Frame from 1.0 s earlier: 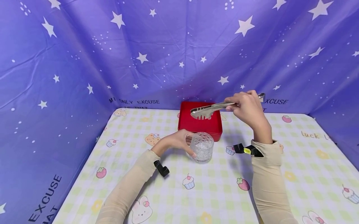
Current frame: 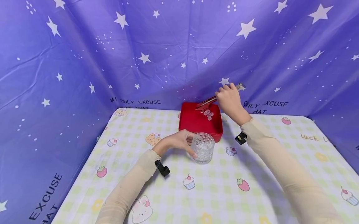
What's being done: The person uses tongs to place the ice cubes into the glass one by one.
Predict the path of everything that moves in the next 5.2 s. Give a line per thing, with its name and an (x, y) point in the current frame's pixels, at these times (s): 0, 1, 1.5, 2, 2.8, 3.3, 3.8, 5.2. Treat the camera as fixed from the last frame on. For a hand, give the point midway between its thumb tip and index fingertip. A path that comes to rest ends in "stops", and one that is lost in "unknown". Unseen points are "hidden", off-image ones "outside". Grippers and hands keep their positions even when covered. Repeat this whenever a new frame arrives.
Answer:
metal tongs: (215, 99) (211, 103) (210, 104) (210, 105) (217, 99) (224, 94) (227, 99) (224, 115)
small clear ice cube: (202, 111) hidden hidden (197, 115) (198, 106) hidden hidden hidden
right hand: (227, 95) (222, 99) (219, 102) (219, 104) (225, 97) (234, 92) (237, 98) (234, 113)

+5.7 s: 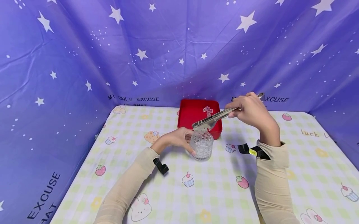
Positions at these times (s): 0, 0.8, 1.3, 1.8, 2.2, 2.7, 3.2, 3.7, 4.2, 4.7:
metal tongs: (221, 114) (221, 114) (221, 111) (223, 99) (224, 94) (216, 94) (213, 97) (211, 100) (209, 102) (208, 103)
right hand: (232, 113) (231, 113) (232, 109) (232, 98) (233, 90) (226, 91) (225, 94) (223, 96) (221, 97) (221, 100)

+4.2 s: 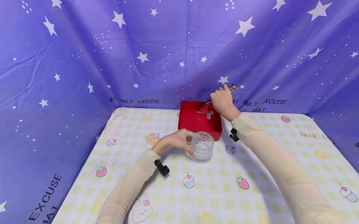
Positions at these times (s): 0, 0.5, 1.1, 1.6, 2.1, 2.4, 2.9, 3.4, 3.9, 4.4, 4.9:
metal tongs: (209, 104) (208, 105) (210, 105) (210, 105) (211, 103) (212, 99) (218, 93) (223, 97) (226, 101) (230, 101) (232, 102)
right hand: (221, 99) (220, 102) (222, 104) (223, 105) (223, 102) (221, 98) (226, 92) (233, 96) (236, 100) (240, 101) (243, 101)

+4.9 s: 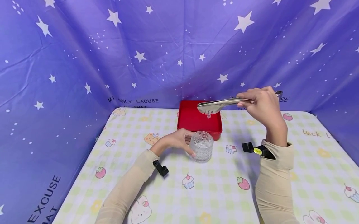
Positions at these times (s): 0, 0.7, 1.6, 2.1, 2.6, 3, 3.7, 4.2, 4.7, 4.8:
metal tongs: (232, 101) (227, 111) (222, 116) (221, 116) (222, 112) (227, 100) (228, 96) (222, 97) (218, 99) (218, 99)
right hand: (242, 100) (237, 109) (231, 114) (232, 114) (232, 109) (236, 99) (237, 93) (233, 93) (230, 95) (230, 95)

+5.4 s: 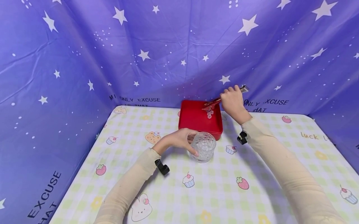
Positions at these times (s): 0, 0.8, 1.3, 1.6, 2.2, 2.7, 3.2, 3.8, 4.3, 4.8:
metal tongs: (219, 100) (217, 102) (216, 103) (216, 103) (213, 104) (213, 102) (218, 96) (226, 94) (228, 100) (228, 102)
small clear ice cube: hidden hidden hidden hidden (200, 115) (199, 113) (199, 105) hidden hidden hidden
right hand: (231, 97) (227, 98) (227, 99) (229, 101) (223, 103) (222, 101) (226, 93) (235, 92) (239, 99) (239, 101)

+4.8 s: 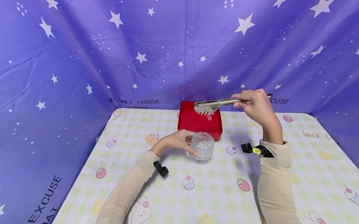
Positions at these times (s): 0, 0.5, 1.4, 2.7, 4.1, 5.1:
metal tongs: (226, 102) (227, 105) (225, 113) (225, 105) (219, 101) (216, 104)
right hand: (237, 101) (238, 104) (236, 112) (235, 105) (228, 97) (227, 101)

